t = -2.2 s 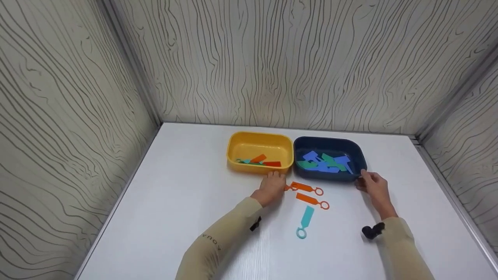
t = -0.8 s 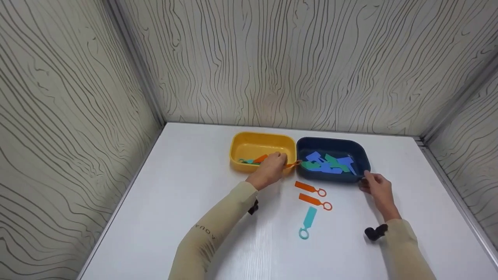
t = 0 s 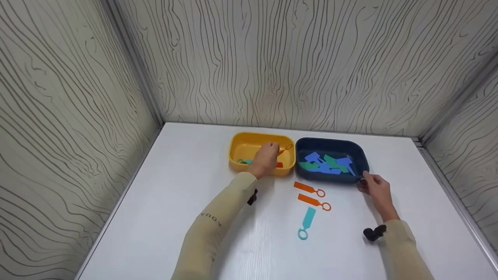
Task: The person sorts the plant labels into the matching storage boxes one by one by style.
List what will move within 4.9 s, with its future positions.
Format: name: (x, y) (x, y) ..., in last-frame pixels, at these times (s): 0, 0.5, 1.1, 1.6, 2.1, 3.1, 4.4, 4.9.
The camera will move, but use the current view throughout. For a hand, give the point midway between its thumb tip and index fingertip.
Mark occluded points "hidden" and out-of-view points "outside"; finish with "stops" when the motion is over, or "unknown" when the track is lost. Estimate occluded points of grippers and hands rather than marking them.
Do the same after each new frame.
orange plant label with ring: (280, 152) (277, 163) stops
orange plant label with ring: (313, 201) (313, 201) (313, 201) (313, 201) (313, 201) (313, 202) (305, 183) (292, 170)
left hand: (283, 161) (284, 160) (292, 166) (301, 177) (311, 198) (311, 205) (302, 190) (290, 177)

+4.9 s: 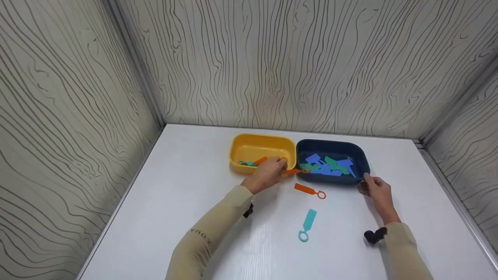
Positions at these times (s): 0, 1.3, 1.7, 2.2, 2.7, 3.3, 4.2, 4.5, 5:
orange plant label with ring: (293, 172) (257, 161) stops
left hand: (290, 178) (262, 154) (274, 160) (294, 172) (305, 193) (313, 198) (309, 196) (309, 194) (307, 198)

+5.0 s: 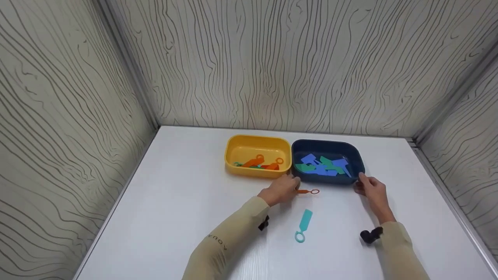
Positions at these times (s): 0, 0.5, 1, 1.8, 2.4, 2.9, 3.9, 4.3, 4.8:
orange plant label with ring: (303, 191) (299, 179) (284, 161) (266, 162) stops
left hand: (303, 199) (298, 186) (282, 169) (274, 152) (274, 162) (285, 171) (316, 217) (318, 223) (315, 222)

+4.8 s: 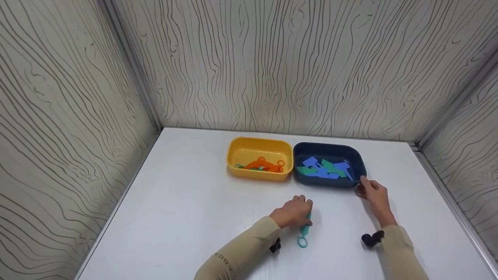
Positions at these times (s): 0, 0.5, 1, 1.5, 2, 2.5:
teal plant label with ring: (305, 229) (303, 232) (289, 220) (271, 188) (263, 171) (254, 161)
left hand: (316, 225) (314, 227) (307, 211) (291, 181) (281, 163) (273, 150)

